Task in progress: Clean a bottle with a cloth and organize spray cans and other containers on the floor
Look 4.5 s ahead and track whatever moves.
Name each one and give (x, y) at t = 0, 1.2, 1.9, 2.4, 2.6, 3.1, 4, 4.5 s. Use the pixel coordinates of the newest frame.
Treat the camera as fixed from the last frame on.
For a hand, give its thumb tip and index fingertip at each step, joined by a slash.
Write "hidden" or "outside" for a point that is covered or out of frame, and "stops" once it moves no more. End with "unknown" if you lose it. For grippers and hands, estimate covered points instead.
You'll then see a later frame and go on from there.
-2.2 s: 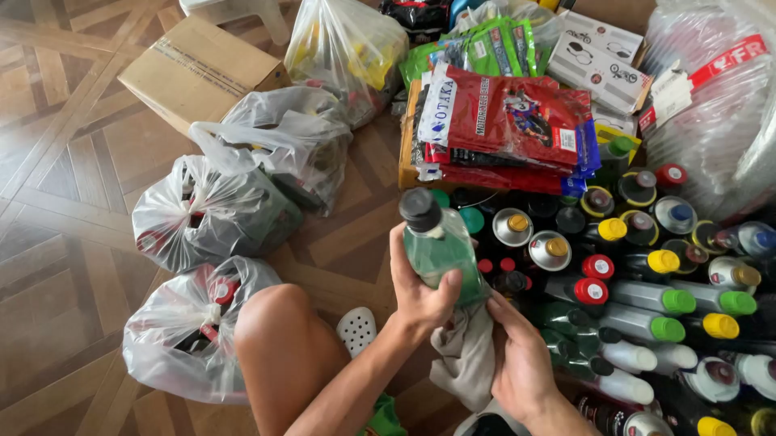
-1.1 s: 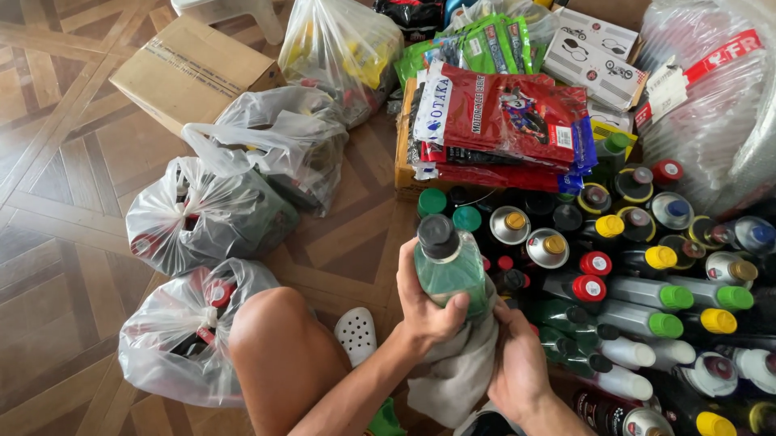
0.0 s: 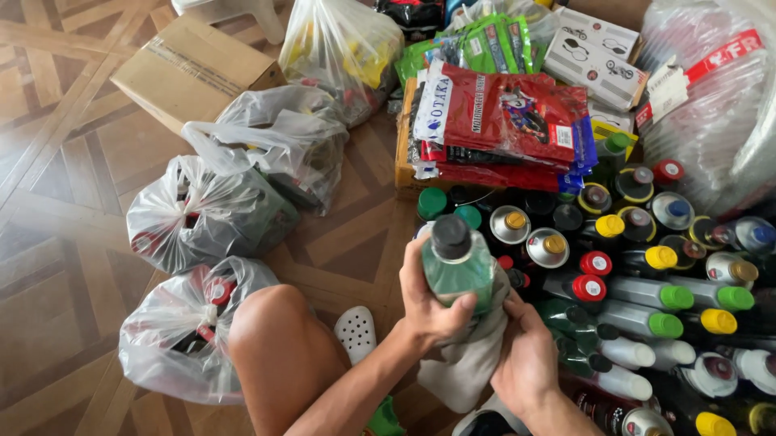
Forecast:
clear green bottle with black cap: (457, 266) (424, 250) (552, 240) (617, 297) (601, 297) (573, 307) (554, 308) (554, 308)
light grey cloth: (467, 357) (470, 332) (749, 270) outside (721, 311) (664, 313) (649, 312) (679, 319)
left hand: (476, 295)/(444, 229) (436, 273)/(392, 216) (541, 276)/(527, 209) (583, 319)/(601, 276) (572, 317)/(587, 274) (533, 294)/(552, 259) (452, 311)/(454, 275) (444, 285)/(417, 241)
right hand: (510, 305)/(487, 276) (504, 307)/(483, 283) outside (628, 307)/(618, 268) (610, 306)/(609, 284) (571, 313)/(580, 299) (553, 310)/(560, 292) (631, 271)/(623, 277)

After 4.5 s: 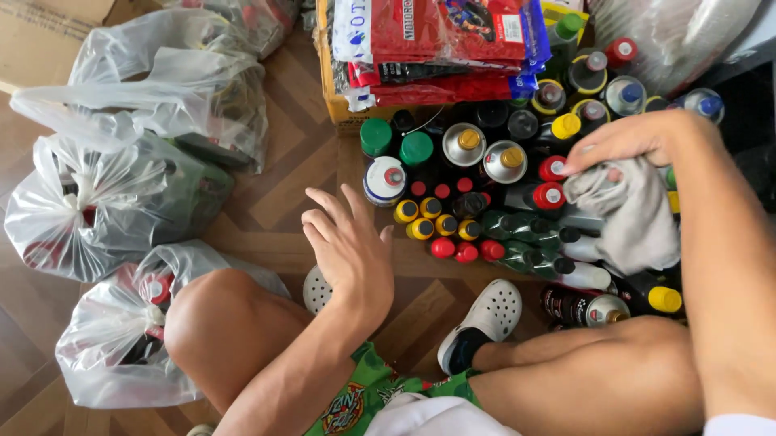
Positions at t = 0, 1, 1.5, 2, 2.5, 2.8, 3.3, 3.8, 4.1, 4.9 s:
light grey cloth: (624, 208) (556, 193) (556, 196) (559, 199) (557, 214) (600, 207) (602, 124) (502, 170) (487, 181) (507, 203)
black bottle with red cap: (477, 202) (477, 202) (471, 204) (474, 205) (500, 197) (545, 206) (482, 180) (464, 199) (462, 212) (480, 246)
left hand: (383, 228)/(339, 187) (413, 205)/(431, 191) (418, 199)/(431, 192) (436, 205)/(434, 207) (440, 204)/(437, 201) (483, 239)/(480, 164) (467, 184)/(473, 147) (467, 195)/(461, 142) (472, 211)/(455, 146) (446, 203)/(467, 172)
right hand: (577, 168)/(569, 175) (482, 208)/(474, 198) (487, 211)/(468, 201) (488, 212)/(482, 202) (516, 207)/(503, 188) (582, 213)/(554, 189) (686, 53)/outside (482, 182)/(506, 142) (476, 223)/(466, 198) (461, 204)/(512, 147)

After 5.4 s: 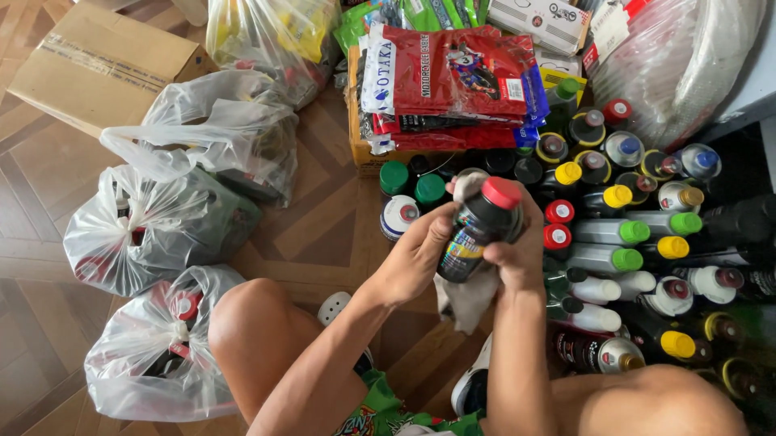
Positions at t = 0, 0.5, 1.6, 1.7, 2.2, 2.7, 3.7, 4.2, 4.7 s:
light grey cloth: (467, 288) (509, 216) (439, 285) (486, 203) (480, 188) (488, 143) (462, 182) (404, 278) (427, 273)
black bottle with red cap: (479, 228) (475, 207) (456, 200) (454, 190) (444, 187) (457, 184) (438, 199) (395, 166) (412, 181)
left hand: (457, 215)/(483, 209) (472, 224)/(472, 188) (487, 235)/(452, 177) (480, 220)/(453, 168) (462, 208)/(451, 160) (449, 200)/(428, 157) (478, 230)/(438, 180) (400, 155)/(406, 148) (429, 183)/(423, 159)
right hand: (473, 260)/(479, 178) (478, 232)/(521, 208) (472, 219)/(477, 182) (477, 234)/(500, 173) (464, 207)/(510, 165) (459, 197)/(505, 146) (442, 245)/(483, 182) (407, 255)/(441, 210) (451, 256)/(480, 220)

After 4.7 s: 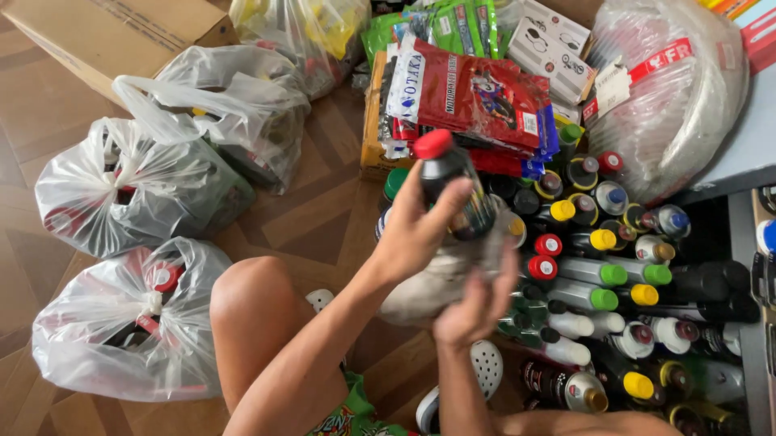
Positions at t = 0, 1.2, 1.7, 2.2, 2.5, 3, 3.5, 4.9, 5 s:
light grey cloth: (443, 276) (534, 223) (521, 250) (490, 298) (486, 215) (429, 267) (657, 196) (543, 247) (542, 247)
black bottle with red cap: (453, 184) (495, 226) (494, 236) (486, 239) (485, 200) (461, 180) (529, 209) (470, 257) (467, 257)
left hand: (473, 189)/(465, 166) (508, 261)/(502, 201) (499, 274)/(510, 210) (483, 248)/(492, 204) (478, 214)/(481, 176) (478, 205)/(455, 154) (524, 239)/(527, 187) (443, 251)/(453, 219) (442, 249)/(450, 219)
right hand: (469, 263)/(502, 234) (510, 220)/(538, 199) (526, 253)/(557, 201) (506, 232)/(512, 193) (476, 232)/(484, 198) (484, 227)/(474, 210) (546, 235)/(557, 212) (491, 259)/(493, 256) (490, 257)/(492, 255)

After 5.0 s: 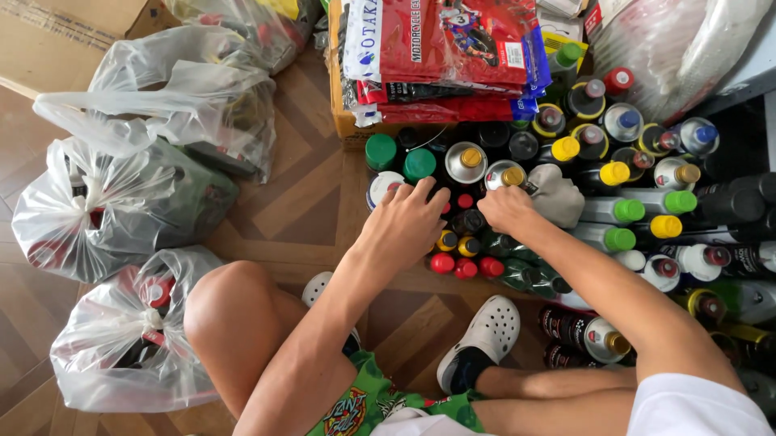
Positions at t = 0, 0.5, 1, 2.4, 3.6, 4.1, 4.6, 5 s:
light grey cloth: (555, 196) (551, 197) (553, 189) (532, 173) (582, 141) (573, 109) (454, 181) (493, 179)
small black bottle with red cap: (463, 205) (463, 205) (463, 205) (454, 197) (430, 175) (362, 169) (399, 158) (446, 174)
left hand: (436, 224)/(440, 190) (429, 223)/(434, 188) (425, 222)/(430, 184) (414, 224)/(414, 196) (443, 167)/(448, 142) (377, 147)/(391, 148) (400, 135)/(417, 146) (446, 156)/(431, 131)
right hand: (499, 215)/(501, 213) (488, 208)/(491, 218) (497, 209)/(496, 211) (470, 194)/(469, 198) (730, 54)/(689, 12) (592, 118)/outside (481, 212)/(519, 187) (484, 185)/(505, 176)

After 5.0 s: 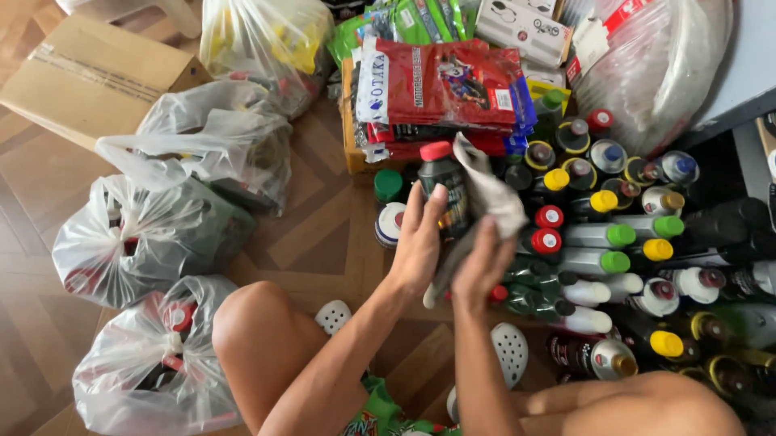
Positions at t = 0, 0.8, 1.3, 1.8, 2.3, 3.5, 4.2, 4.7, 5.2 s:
light grey cloth: (487, 203) (481, 178) (480, 174) (468, 227) (450, 226) (458, 223) (470, 183) (470, 199) (486, 189)
small black bottle with red cap: (444, 189) (446, 181) (417, 199) (371, 225) (369, 209) (421, 198) (415, 184) (383, 199) (374, 217)
left hand: (445, 184)/(432, 166) (444, 199)/(431, 155) (448, 207)/(443, 174) (479, 234)/(427, 185) (432, 200)/(430, 176) (436, 195)/(439, 178) (428, 188)/(426, 158) (442, 200)/(419, 178) (469, 241)/(424, 178)
right hand: (480, 208)/(497, 201) (469, 190)/(500, 162) (472, 203)/(485, 179) (504, 199)/(471, 168) (477, 189)/(451, 168) (474, 170)/(470, 169) (460, 166)/(474, 159) (434, 230)/(445, 202) (494, 227)/(478, 213)

